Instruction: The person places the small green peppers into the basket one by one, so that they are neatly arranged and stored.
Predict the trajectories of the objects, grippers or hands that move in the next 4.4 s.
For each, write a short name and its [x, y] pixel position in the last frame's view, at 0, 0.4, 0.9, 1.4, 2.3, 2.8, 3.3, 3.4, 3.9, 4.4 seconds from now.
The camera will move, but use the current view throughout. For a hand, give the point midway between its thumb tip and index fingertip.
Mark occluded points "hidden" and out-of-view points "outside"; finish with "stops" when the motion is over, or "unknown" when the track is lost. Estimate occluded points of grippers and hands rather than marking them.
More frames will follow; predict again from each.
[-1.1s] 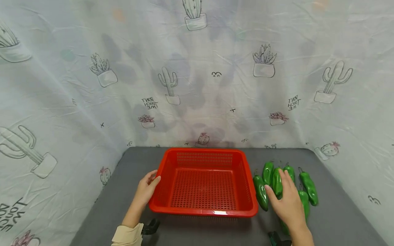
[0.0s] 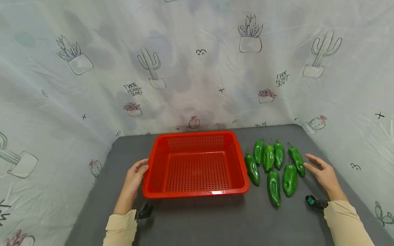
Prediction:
green pepper: [297, 161] [297, 161] [297, 161] [297, 161] [298, 147] [283, 138] [260, 138] [256, 139] [235, 141] [216, 141]
right hand: [306, 160] [299, 155] [292, 155] [290, 156] [293, 141] [279, 132] [256, 133] [252, 134] [229, 137] [210, 136]

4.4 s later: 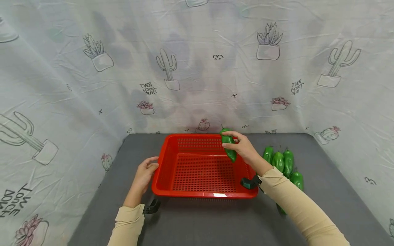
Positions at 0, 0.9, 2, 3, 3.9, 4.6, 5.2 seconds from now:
green pepper: [228, 144] [201, 151] [186, 163] [182, 168] [178, 175] [177, 173] [178, 172]
right hand: [221, 139] [193, 146] [176, 160] [171, 168] [169, 172] [171, 167] [184, 154]

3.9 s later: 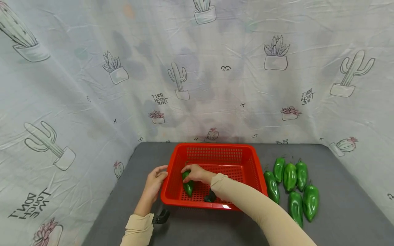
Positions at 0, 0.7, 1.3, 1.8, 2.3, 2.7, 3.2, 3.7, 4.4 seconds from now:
right hand: [179, 179] [181, 175] [194, 161] [208, 153] [224, 148] [244, 145] [276, 151] [299, 167] [311, 192]

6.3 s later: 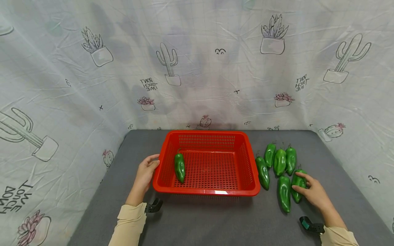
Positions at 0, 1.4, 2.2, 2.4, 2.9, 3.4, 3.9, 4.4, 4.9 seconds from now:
green pepper: [299, 185] [294, 170] [279, 158] [270, 153] [258, 144] [242, 142] [235, 142] [223, 142] [213, 144]
right hand: [294, 180] [291, 164] [276, 151] [268, 148] [253, 140] [239, 138] [230, 137] [217, 139] [207, 141]

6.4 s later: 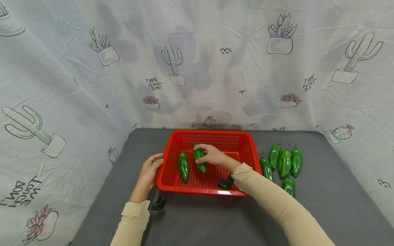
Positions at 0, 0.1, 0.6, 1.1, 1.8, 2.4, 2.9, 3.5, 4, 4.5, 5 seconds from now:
green pepper: [199, 158] [199, 158] [198, 161] [197, 163] [196, 167] [194, 167] [194, 168] [193, 165] stops
right hand: [192, 157] [192, 157] [190, 161] [190, 163] [187, 165] [186, 166] [186, 165] [188, 155] [194, 148] [206, 138] [217, 136]

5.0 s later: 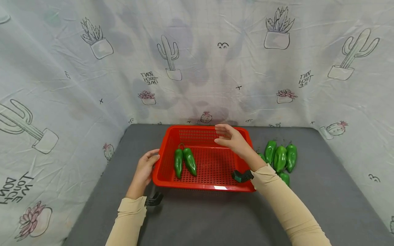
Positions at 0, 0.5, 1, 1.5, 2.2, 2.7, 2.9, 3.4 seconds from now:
right hand: [214, 133] [235, 133] [262, 144] [280, 159] [283, 180] [279, 185] stops

